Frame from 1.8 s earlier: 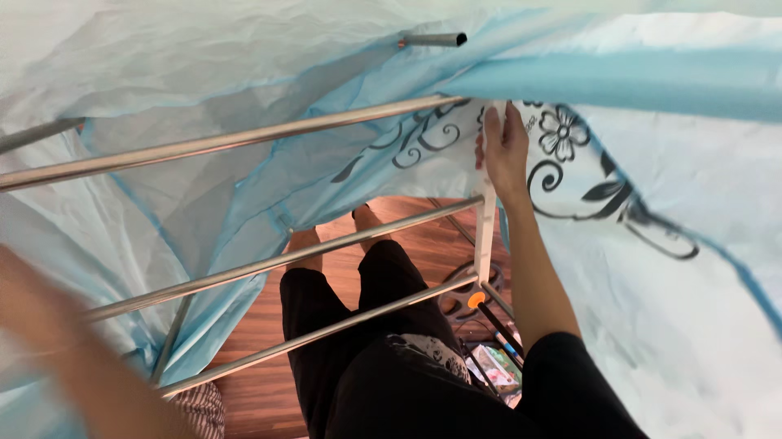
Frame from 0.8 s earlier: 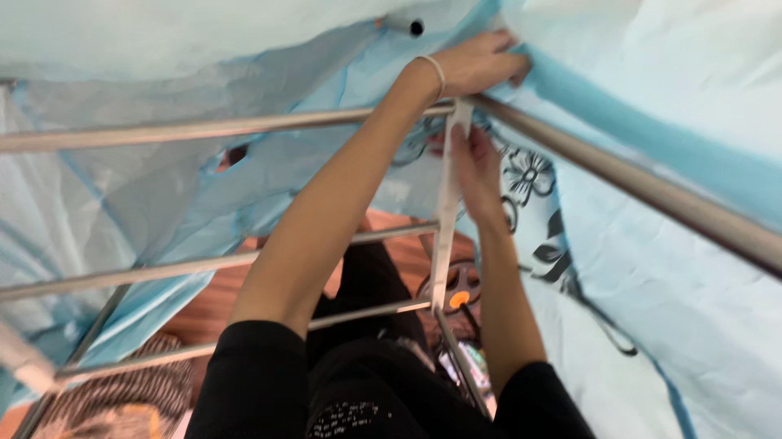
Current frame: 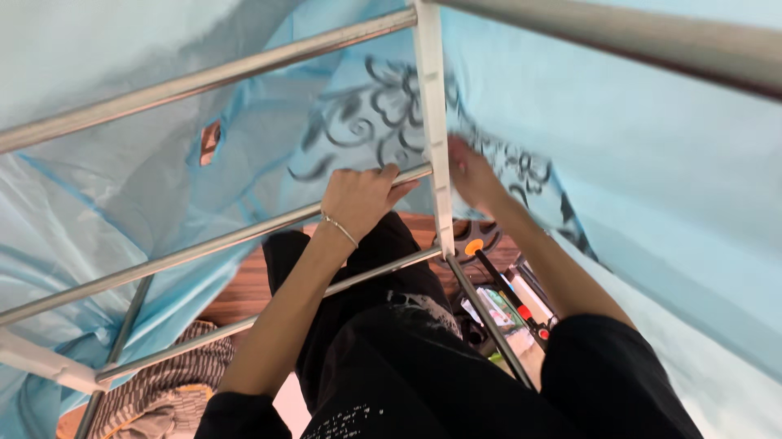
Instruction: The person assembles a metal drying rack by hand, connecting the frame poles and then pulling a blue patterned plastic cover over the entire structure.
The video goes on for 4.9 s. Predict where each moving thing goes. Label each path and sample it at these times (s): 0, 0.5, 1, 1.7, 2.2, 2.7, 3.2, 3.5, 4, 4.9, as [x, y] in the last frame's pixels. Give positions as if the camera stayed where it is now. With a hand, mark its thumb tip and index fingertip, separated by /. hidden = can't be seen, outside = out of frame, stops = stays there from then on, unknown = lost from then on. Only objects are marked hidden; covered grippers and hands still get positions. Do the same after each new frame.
metal drying rack frame: [244, 234] [245, 237] [253, 234] [243, 234] [248, 231] [229, 241] [253, 225] [264, 225] [261, 230] [253, 230]
blue patterned plastic cover: [367, 122] [383, 117] [388, 125] [389, 115] [389, 103] [381, 115] [368, 134] [371, 120] [409, 199] [395, 219]
left hand: [416, 185]/[386, 185] [429, 187]/[396, 183] [434, 186]/[397, 184] [431, 179]/[397, 176] [431, 178]/[396, 172] [418, 170]/[391, 167] [410, 168]/[380, 164] [410, 172]/[379, 167] [410, 175]/[378, 171] [407, 176]/[376, 172]
right hand: [441, 159]/[436, 138] [449, 258]/[444, 222] [460, 268]/[448, 238] [461, 201]/[453, 190] [453, 146]/[467, 132] unknown

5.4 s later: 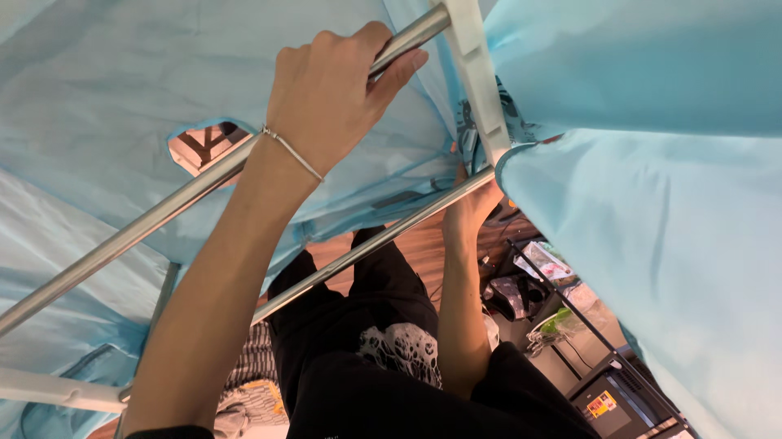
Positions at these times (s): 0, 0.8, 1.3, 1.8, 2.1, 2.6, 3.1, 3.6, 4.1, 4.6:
metal drying rack frame: [208, 180] [207, 175] [243, 165] [245, 163] [246, 162] [235, 159] [211, 161] [224, 159] [214, 160] [209, 166]
blue patterned plastic cover: [415, 134] [428, 125] [440, 120] [439, 118] [435, 119] [425, 101] [417, 99] [414, 119] stops
left hand: [423, 59]/[379, 70] [428, 35]/[387, 30] [428, 35]/[408, 55] unknown
right hand: [461, 157]/[477, 137] [479, 154]/[499, 146] [497, 135]/[504, 132] [503, 121]/[500, 123] [488, 121]/[496, 110] [481, 105]/[480, 95] [471, 116]/[488, 103] [500, 126]/[502, 120] [505, 129]/[516, 122] [482, 134]/[502, 128]

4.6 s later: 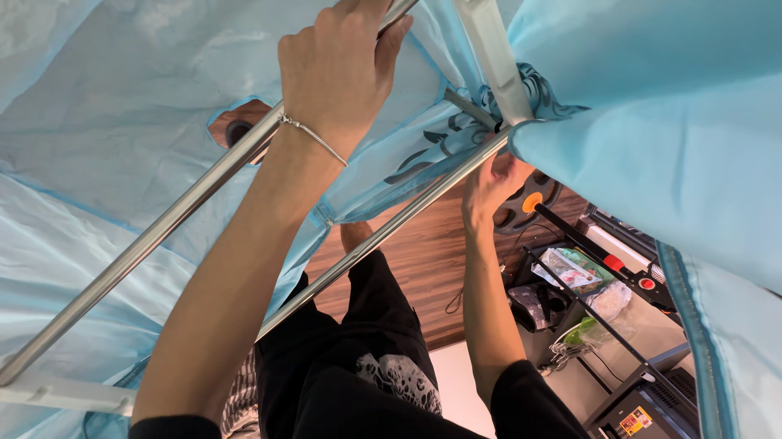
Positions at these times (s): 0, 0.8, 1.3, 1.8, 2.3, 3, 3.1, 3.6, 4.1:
metal drying rack frame: [214, 179] [215, 174] [190, 199] [179, 201] [201, 193] [199, 198] [198, 204] [203, 200] [195, 201]
blue patterned plastic cover: [415, 122] [414, 114] outside stops
left hand: [407, 17]/[389, 3] [400, 18]/[386, 3] [401, 22]/[385, 9] outside outside outside outside outside outside
right hand: [487, 137]/[507, 130] [489, 127]/[506, 117] [459, 132]/[473, 117] outside outside outside outside outside outside

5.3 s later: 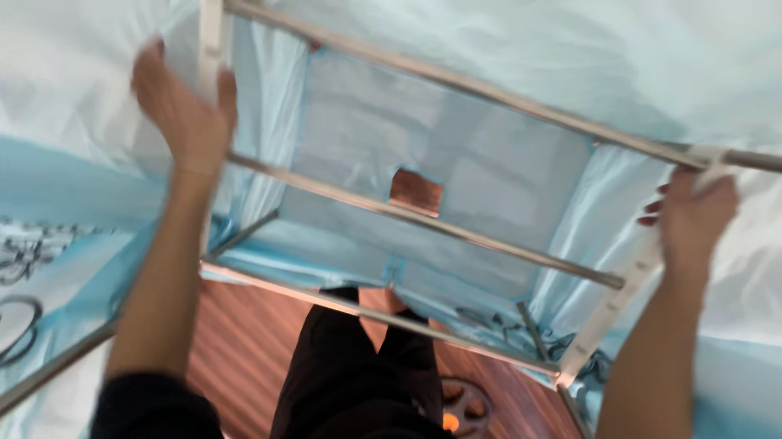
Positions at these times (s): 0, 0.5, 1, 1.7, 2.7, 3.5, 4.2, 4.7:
metal drying rack frame: [415, 217] [428, 216] [439, 213] [383, 290] [356, 291] [364, 273] [320, 190] [280, 114]
blue patterned plastic cover: [428, 140] [405, 138] [420, 151] [359, 224] [437, 257] [401, 257] [404, 285] [409, 321]
right hand: [682, 165]/[690, 182] [691, 178]/[679, 185] [684, 175]/[695, 174] [581, 307]/[592, 319] [583, 310]/[583, 319] [562, 390]/[599, 400] [496, 433]/[509, 430] outside

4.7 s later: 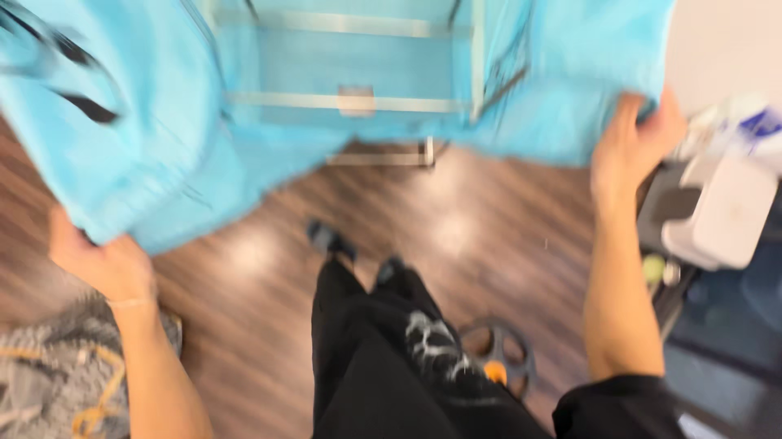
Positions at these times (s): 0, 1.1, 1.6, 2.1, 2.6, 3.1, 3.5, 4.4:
blue patterned plastic cover: [354, 67] outside outside outside [448, 19] [426, 57] [373, 80] [379, 71]
left hand: [103, 206]/[105, 218] outside outside unknown
right hand: [638, 89]/[638, 89] [152, 29]/outside unknown

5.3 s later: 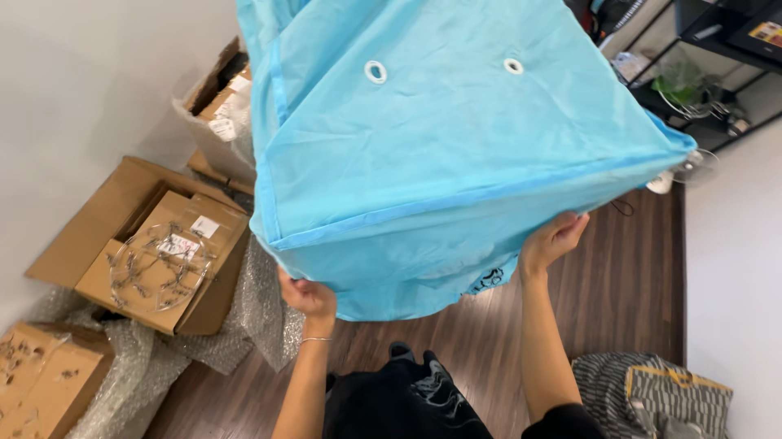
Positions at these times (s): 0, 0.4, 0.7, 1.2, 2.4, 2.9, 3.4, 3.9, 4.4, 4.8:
blue patterned plastic cover: [440, 152] [425, 173] [405, 206] [391, 203] [624, 119] [664, 57] [493, 56] outside outside outside
left hand: [303, 284]/[297, 255] [326, 297]/[319, 286] [331, 305]/[323, 294] [357, 319]/[345, 311] [651, 173]/[637, 173] [621, 224]/[598, 236] [592, 101]/[593, 107] outside outside/[592, 11] outside
right hand: [572, 214]/[560, 210] [490, 255]/[496, 249] [481, 271]/[485, 268] [483, 270]/[489, 260] [623, 161]/[641, 126] [562, 39]/[555, 15] outside [523, 12]/[516, 5] outside outside

